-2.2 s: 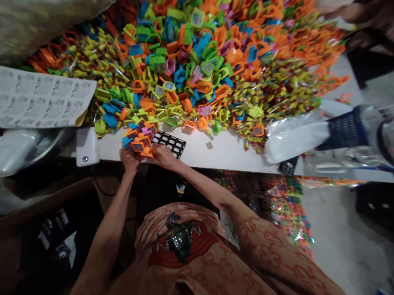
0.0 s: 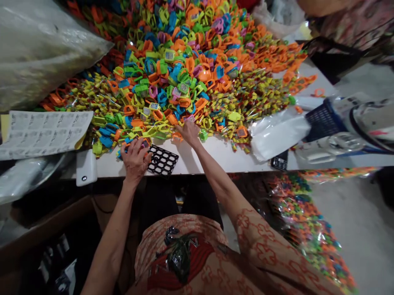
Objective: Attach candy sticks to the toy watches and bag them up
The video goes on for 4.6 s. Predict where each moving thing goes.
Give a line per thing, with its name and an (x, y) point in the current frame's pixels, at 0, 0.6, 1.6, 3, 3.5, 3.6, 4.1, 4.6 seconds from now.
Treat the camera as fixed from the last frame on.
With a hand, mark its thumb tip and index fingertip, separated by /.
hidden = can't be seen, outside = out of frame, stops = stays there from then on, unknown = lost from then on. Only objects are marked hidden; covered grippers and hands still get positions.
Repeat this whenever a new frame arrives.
pink toy watch: (190, 120) (161, 144) (149, 153) (149, 151) (150, 155) (150, 154) (148, 151) hidden
orange toy watch: (177, 138) (177, 138) (177, 138) (157, 147) (160, 148) (159, 148) (156, 151) hidden
left hand: (152, 152)/(150, 150) (148, 151)/(148, 155) (154, 154)/(152, 145) (154, 155)/(149, 143) (148, 167)/(138, 153) (152, 163)/(145, 149) (154, 156)/(148, 151) (157, 154)/(157, 146)
right hand: (177, 127)/(182, 127) (160, 158)/(164, 155) (152, 159)/(151, 159) (155, 154)/(157, 154) (157, 156)/(158, 153) (155, 156)/(159, 156) (157, 157)/(156, 156) (186, 147)/(184, 145)

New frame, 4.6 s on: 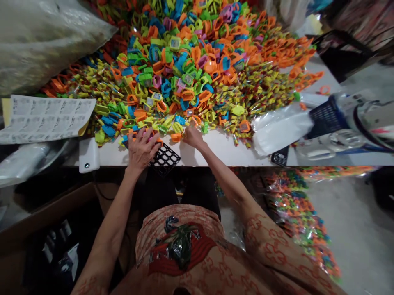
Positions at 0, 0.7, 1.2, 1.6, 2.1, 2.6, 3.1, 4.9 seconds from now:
bunch of colorful toy watches: (142, 138) (141, 135) (135, 134) (133, 136) (138, 138) (136, 143) stops
black perforated plastic rack: (165, 158) (165, 158) (160, 152) (158, 152) (160, 152) (161, 150) (160, 150) (160, 156)
orange toy watch: (177, 137) (179, 135) (181, 133) (177, 129) (158, 150) (149, 156) (146, 155) (146, 159)
yellow toy watch: (177, 128) (166, 136) hidden hidden hidden hidden hidden hidden
left hand: (160, 144)/(159, 135) (158, 142)/(156, 134) (153, 137)/(151, 127) (124, 155)/(116, 144) (132, 148)/(130, 145) (134, 148)/(129, 147) (130, 150)/(128, 147) (131, 152)/(129, 151)
right hand: (188, 139)/(186, 137) (163, 143)/(160, 140) (185, 140)/(184, 136) (178, 143)/(179, 143) (148, 159)/(150, 158) (147, 161)/(148, 160) (153, 156)/(150, 155) unknown

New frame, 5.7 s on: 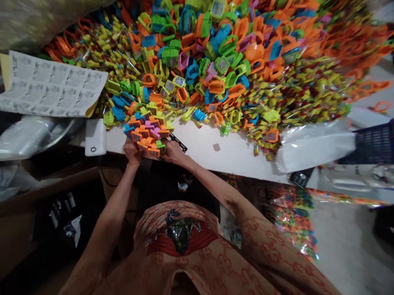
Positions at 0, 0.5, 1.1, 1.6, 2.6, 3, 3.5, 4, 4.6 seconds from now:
black perforated plastic rack: (174, 145) (168, 147) (167, 149) (170, 161) (174, 151) (171, 152) stops
blue toy watch: (199, 115) (198, 113) (184, 132) (175, 147) (165, 137) hidden hidden hidden hidden
orange toy watch: (217, 119) (217, 119) (217, 119) (217, 119) (217, 119) (217, 119) (247, 90) (180, 133) (161, 138)
left hand: (141, 143)/(138, 140) (140, 141)/(136, 139) (139, 141)/(136, 139) (137, 146)/(136, 144) (152, 144)/(149, 129) (165, 143)/(168, 133) (158, 144)/(163, 132) (164, 147)/(159, 138) (164, 146)/(167, 135)
right hand: (161, 154)/(159, 154) (206, 119)/(203, 115) (177, 141)/(179, 139) (168, 151)/(170, 151) (189, 140)/(184, 133) (229, 123)/(223, 121) (230, 106)/(228, 104) (170, 143)/(172, 141) (165, 147)/(162, 144)

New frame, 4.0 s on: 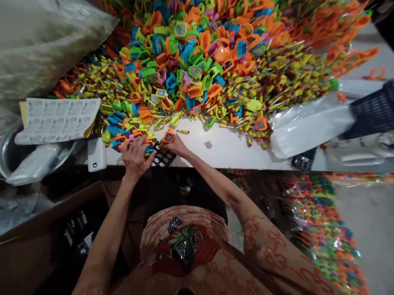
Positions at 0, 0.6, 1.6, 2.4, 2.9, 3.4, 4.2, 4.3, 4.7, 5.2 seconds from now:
black perforated plastic rack: (163, 156) (160, 156) (158, 155) (156, 156) (155, 157) (155, 155) (153, 153) (156, 153) stops
orange toy watch: (169, 137) (154, 144) hidden hidden hidden hidden hidden hidden hidden hidden
yellow toy watch: hidden hidden hidden hidden (179, 139) (159, 157) (144, 160) hidden hidden hidden
left hand: (154, 152)/(150, 145) (154, 151)/(156, 140) (149, 148)/(150, 139) (150, 147)/(147, 135) (147, 146)/(144, 136) (145, 150)/(144, 138) (147, 157)/(147, 142) (153, 158)/(151, 144) (151, 156)/(151, 144) (153, 153)/(153, 144)
right hand: (161, 148)/(163, 146) (158, 152)/(155, 150) unknown

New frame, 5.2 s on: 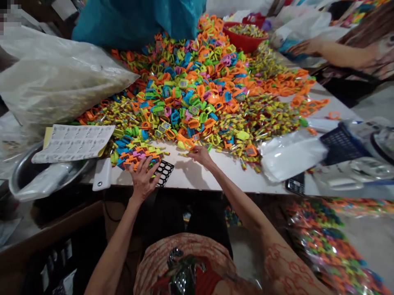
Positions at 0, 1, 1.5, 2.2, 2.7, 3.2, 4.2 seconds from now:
orange toy watch: (185, 143) (163, 169) (158, 170) hidden hidden hidden hidden
yellow toy watch: (182, 146) (182, 146) (182, 146) (172, 160) (160, 164) hidden hidden
orange toy watch: hidden (182, 139) (182, 139) (182, 139) (182, 139) (179, 145) (157, 167)
right hand: (186, 155)/(189, 157) (159, 177)/(162, 175) (168, 170)/(164, 167) (164, 170)/(164, 168) (165, 170)/(163, 169) (178, 159)/(177, 158) (168, 145)/(165, 145)

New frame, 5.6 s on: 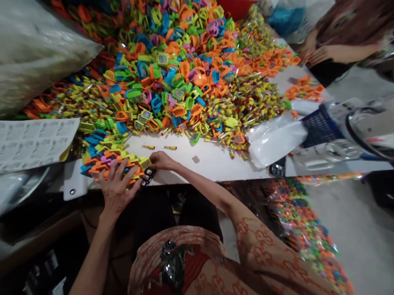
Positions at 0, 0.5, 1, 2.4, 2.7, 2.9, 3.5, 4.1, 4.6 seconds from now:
bunch of colorful toy watches: (114, 166) (106, 180) (104, 183) (131, 158) (131, 157) (129, 155) stops
black perforated plastic rack: (146, 175) (141, 183) (137, 184) (159, 174) (160, 173) (158, 170) stops
yellow toy watch: (145, 163) (122, 172) (111, 173) hidden hidden hidden hidden hidden hidden
yellow toy watch: hidden hidden hidden (185, 149) (183, 156) (184, 149) (160, 172) hidden hidden
blue toy watch: hidden hidden hidden (174, 154) (174, 154) (174, 154) (174, 154) (174, 154) (165, 162)
left hand: (138, 177)/(138, 166) (134, 191)/(132, 182) (133, 193)/(129, 185) (157, 169)/(154, 155) (158, 165)/(159, 153) (157, 160)/(157, 148) (147, 169)/(148, 157) (152, 179)/(153, 165) (155, 177)/(156, 172)
right hand: (151, 164)/(149, 162) (113, 154)/(97, 149) (95, 162)/(89, 162) (179, 157)/(181, 160) (181, 168)/(182, 168) (181, 168)/(180, 163) (155, 180)/(154, 178) (179, 144)/(175, 145) (158, 173)/(159, 170)

